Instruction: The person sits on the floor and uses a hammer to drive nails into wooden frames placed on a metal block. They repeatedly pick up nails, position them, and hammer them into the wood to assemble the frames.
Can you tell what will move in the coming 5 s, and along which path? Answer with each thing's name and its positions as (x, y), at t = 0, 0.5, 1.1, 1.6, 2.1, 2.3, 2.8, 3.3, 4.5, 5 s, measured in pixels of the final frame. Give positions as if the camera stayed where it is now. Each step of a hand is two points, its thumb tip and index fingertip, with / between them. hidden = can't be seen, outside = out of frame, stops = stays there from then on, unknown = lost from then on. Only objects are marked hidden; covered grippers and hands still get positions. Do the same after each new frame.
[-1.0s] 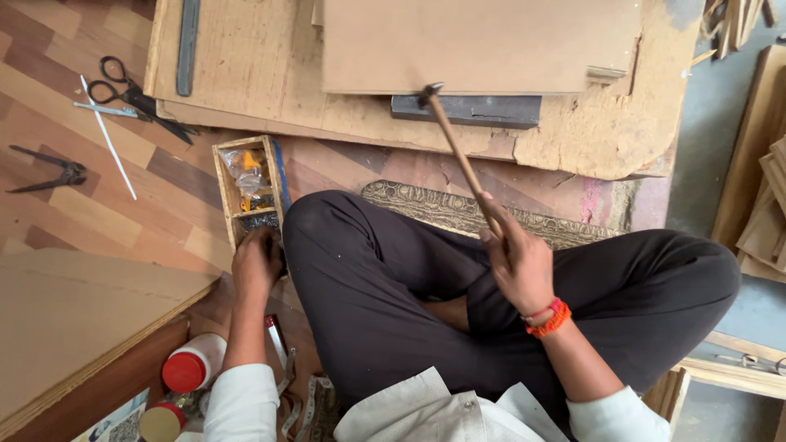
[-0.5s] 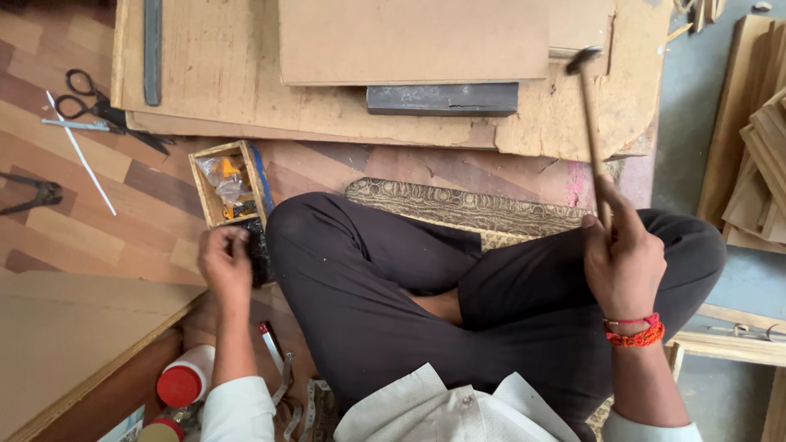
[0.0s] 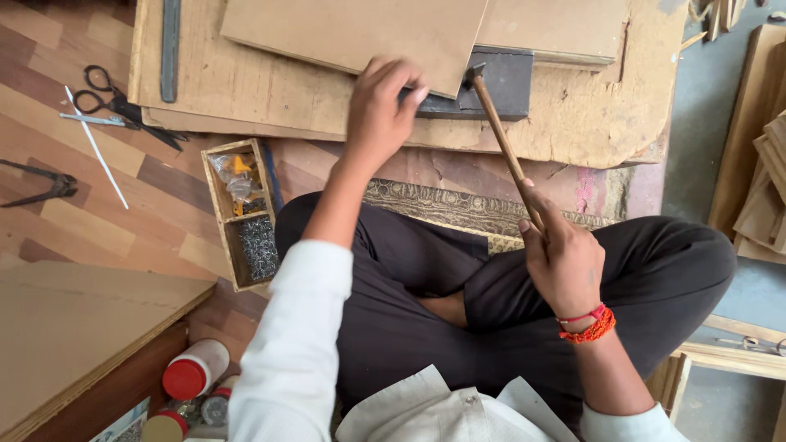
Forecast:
wooden-handled hammer: (502, 145) (484, 138) (504, 130) (513, 126) (483, 165) (511, 155) (534, 154) (514, 159) (546, 122) (527, 131)
wooden frame with tan backing board: (359, 31) (352, 30) (352, 33) (365, 47) (368, 47) (362, 42) (457, 41) (457, 41) (457, 47) (459, 38)
left hand: (420, 88)/(418, 86) (438, 93)/(430, 84) (418, 80)/(429, 65) (413, 80)/(427, 57) (337, 51)/(288, 24) (306, 46)/(274, 53) (388, 92)/(371, 83) (277, 254)/(271, 244) (482, 78)/(477, 71) (480, 80)/(477, 69)
right hand: (527, 225)/(531, 186) (513, 225)/(520, 191) (525, 223)/(527, 190) (524, 225)/(534, 199) (502, 249)/(509, 217) (516, 246)/(531, 208) (526, 248)/(549, 209) (517, 246)/(534, 207) (556, 216)/(570, 186) (547, 228)/(555, 196)

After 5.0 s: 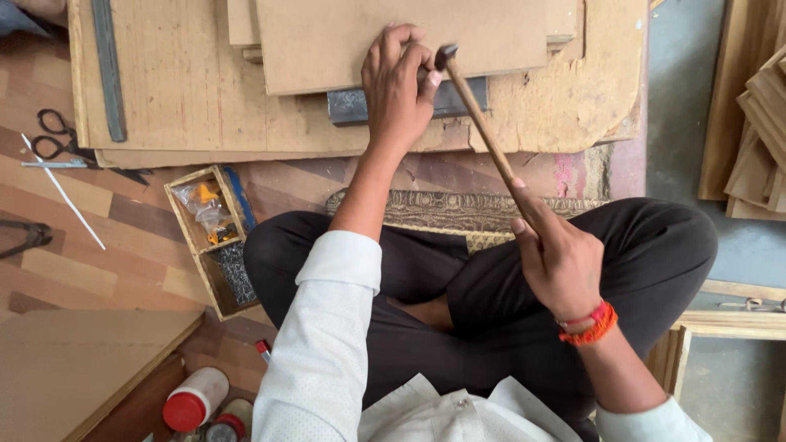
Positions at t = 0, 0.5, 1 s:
wooden-handled hammer: (483, 129) (528, 116) (497, 142)
left hand: (433, 76)/(426, 66) (411, 74)/(417, 70) (410, 83)/(411, 78)
right hand: (515, 228)/(519, 195) (542, 213)/(550, 187) (520, 223)/(521, 181)

